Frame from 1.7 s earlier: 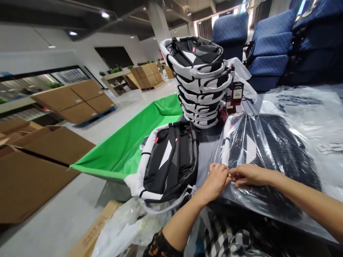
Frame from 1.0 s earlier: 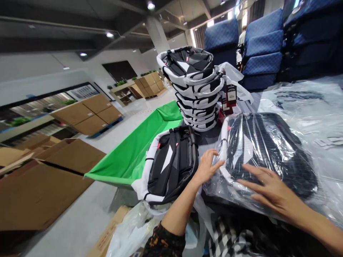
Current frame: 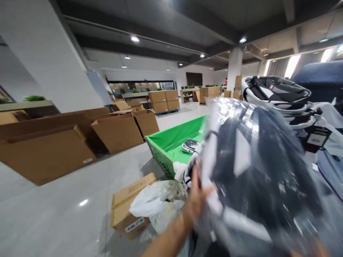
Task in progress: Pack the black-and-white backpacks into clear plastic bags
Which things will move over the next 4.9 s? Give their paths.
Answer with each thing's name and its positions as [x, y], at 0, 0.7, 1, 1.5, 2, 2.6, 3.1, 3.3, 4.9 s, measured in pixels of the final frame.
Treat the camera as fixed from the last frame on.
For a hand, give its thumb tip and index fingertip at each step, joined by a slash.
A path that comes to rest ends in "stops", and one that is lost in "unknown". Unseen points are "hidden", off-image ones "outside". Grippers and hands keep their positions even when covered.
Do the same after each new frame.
black-and-white backpack in clear plastic bag: [260, 175] [182, 154] stops
black-and-white backpack: [192, 171] [221, 182] [286, 222] [328, 224] [310, 212] [311, 209] [312, 210] [314, 211] outside
left hand: [211, 182]/[197, 157] [203, 170]/[202, 168] [241, 193]/[238, 188] [328, 215]/[330, 202] [331, 232]/[334, 209] [330, 231]/[337, 208] [332, 231]/[340, 209] [337, 231]/[342, 209] [276, 187]/[285, 179]
right hand: [247, 190]/[243, 166] [253, 198]/[248, 203] outside outside unknown

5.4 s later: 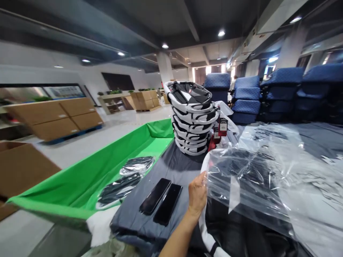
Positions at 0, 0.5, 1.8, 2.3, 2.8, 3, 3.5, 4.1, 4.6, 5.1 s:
black-and-white backpack: [247, 207] [247, 207] [249, 212] [250, 210] [251, 208] [245, 177] [244, 178] [244, 178] [244, 178] [240, 179]
clear plastic bag: [252, 182] [254, 167] [247, 173] [249, 189] [251, 208] [245, 187] [243, 191] stops
left hand: [206, 175]/[212, 177] [212, 154]/[209, 158] [196, 183]/[197, 179] unknown

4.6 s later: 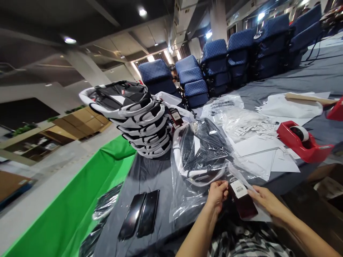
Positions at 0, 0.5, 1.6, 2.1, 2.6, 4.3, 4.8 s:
clear plastic bag: [203, 161] [203, 161] [211, 153] [211, 161] [210, 168] [206, 163] [215, 172]
left hand: [231, 179]/[228, 186] [235, 185]/[237, 182] [229, 136]/[229, 136] unknown
right hand: [245, 189]/[242, 194] [246, 197]/[246, 201] [249, 135]/[243, 134] unknown

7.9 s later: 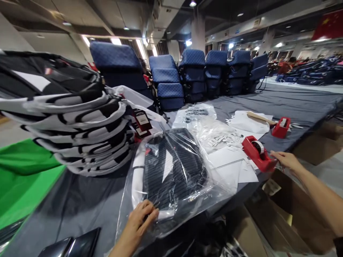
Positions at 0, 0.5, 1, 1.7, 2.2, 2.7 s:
strip of clear tape: hidden [279, 169] [218, 179] [184, 197] hidden hidden
left hand: [158, 210]/[152, 222] [159, 209]/[151, 223] [158, 208]/[154, 219] [158, 208]/[155, 219] [147, 217]/[143, 222] [147, 213]/[144, 219]
right hand: [270, 151]/[271, 156] [279, 160]/[282, 165] [217, 176]/[226, 178] [186, 199]/[190, 191] [196, 187]/[200, 179] unknown

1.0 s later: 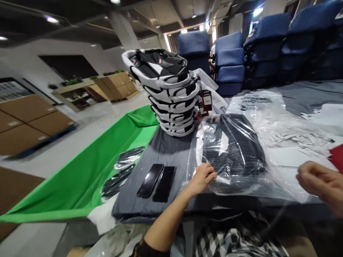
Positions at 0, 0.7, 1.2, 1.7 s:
strip of clear tape: [294, 175] [240, 176] hidden hidden
left hand: [216, 173]/[213, 180] [216, 173]/[213, 180] [207, 176]/[205, 177] [209, 173]/[205, 176]
right hand: [296, 171]/[304, 179] [243, 178]/[248, 173] [259, 172]/[261, 168] unknown

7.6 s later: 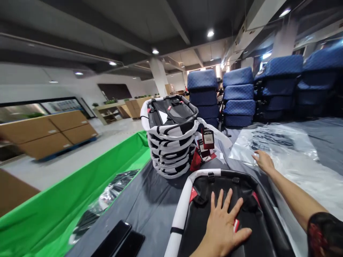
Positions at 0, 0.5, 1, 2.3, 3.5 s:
black-and-white backpack: [228, 225] [224, 222] [228, 224] outside outside
clear plastic bag: [273, 143] [268, 146] [261, 147] [217, 229] [233, 220]
left hand: [254, 236]/[244, 200] [253, 235]/[243, 198] [253, 234]/[243, 198] [170, 218]/[177, 214] [174, 165]/[177, 180]
right hand: [253, 156]/[253, 156] [250, 162]/[252, 165] [265, 129]/[267, 138] [274, 233]/[268, 229] outside

